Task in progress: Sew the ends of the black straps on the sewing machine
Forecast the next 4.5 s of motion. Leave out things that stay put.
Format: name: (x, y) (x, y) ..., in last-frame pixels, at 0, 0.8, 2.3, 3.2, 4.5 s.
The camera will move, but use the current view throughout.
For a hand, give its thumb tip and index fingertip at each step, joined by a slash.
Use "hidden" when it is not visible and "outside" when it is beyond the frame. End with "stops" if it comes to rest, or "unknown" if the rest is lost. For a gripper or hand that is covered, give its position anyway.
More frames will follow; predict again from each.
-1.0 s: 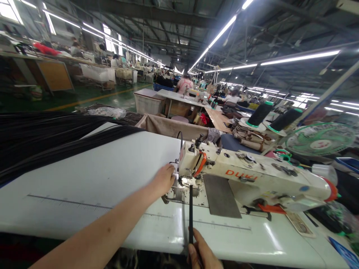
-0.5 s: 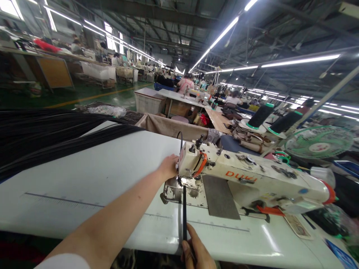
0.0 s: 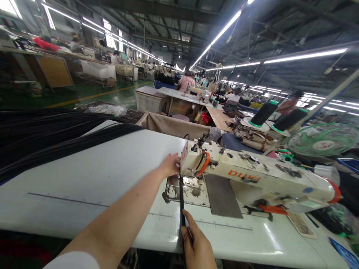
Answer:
narrow black strap: hidden (183, 143) (130, 167) hidden hidden
narrow black strap: (182, 213) (182, 208) (180, 192) hidden (181, 190)
small metal thread snips: (190, 232) (189, 224) (155, 192) hidden (179, 219)
right hand: (186, 226)/(183, 210) (185, 219)/(183, 206) (154, 184)/(150, 195) unknown

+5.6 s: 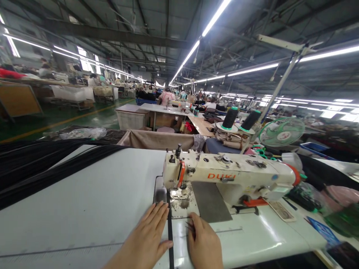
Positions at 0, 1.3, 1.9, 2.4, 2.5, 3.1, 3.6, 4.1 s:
narrow black strap: (169, 217) (163, 157) (162, 151) (162, 150) (162, 150) (148, 154) (135, 168) (144, 174)
left hand: (172, 238)/(172, 208) (167, 229)/(171, 208) (167, 213)/(169, 199) (166, 211)/(169, 198) (165, 208)/(169, 197) (166, 189)/(169, 184) (160, 196)/(161, 196) (165, 206)/(166, 205)

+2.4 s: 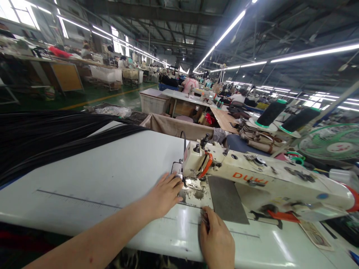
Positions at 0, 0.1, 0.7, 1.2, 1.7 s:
narrow black strap: (185, 137) (185, 137) (170, 140) (156, 150) (164, 157)
left hand: (181, 196)/(185, 185) (180, 194)/(185, 185) (182, 176)/(185, 173) (176, 181)/(177, 182) (179, 192)/(181, 191)

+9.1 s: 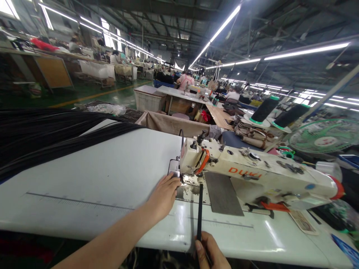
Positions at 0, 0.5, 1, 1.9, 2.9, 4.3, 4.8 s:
narrow black strap: (182, 134) (182, 134) (183, 134) (175, 140) (131, 158) hidden hidden
narrow black strap: hidden (182, 214) (181, 210) (182, 205) (181, 191) hidden hidden
small metal thread snips: hidden (189, 238) (188, 231) (191, 224) (162, 200) hidden hidden

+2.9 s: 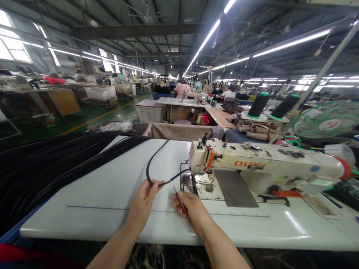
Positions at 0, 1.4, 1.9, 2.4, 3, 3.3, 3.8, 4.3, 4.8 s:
narrow black strap: (195, 189) hidden hidden (194, 187) (196, 196) (198, 204) (194, 195) (191, 178) (187, 158)
small metal thread snips: (179, 199) hidden hidden (199, 215) (198, 218) (212, 215) (211, 213) stops

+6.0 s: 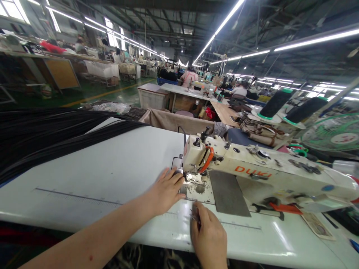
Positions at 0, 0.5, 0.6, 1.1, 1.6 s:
narrow black strap: (184, 133) (183, 131) (183, 130) (165, 144) (153, 151)
left hand: (184, 194)/(186, 180) (184, 169)/(189, 167) (185, 168)/(191, 165) (180, 172)/(181, 172) (178, 181)/(178, 183)

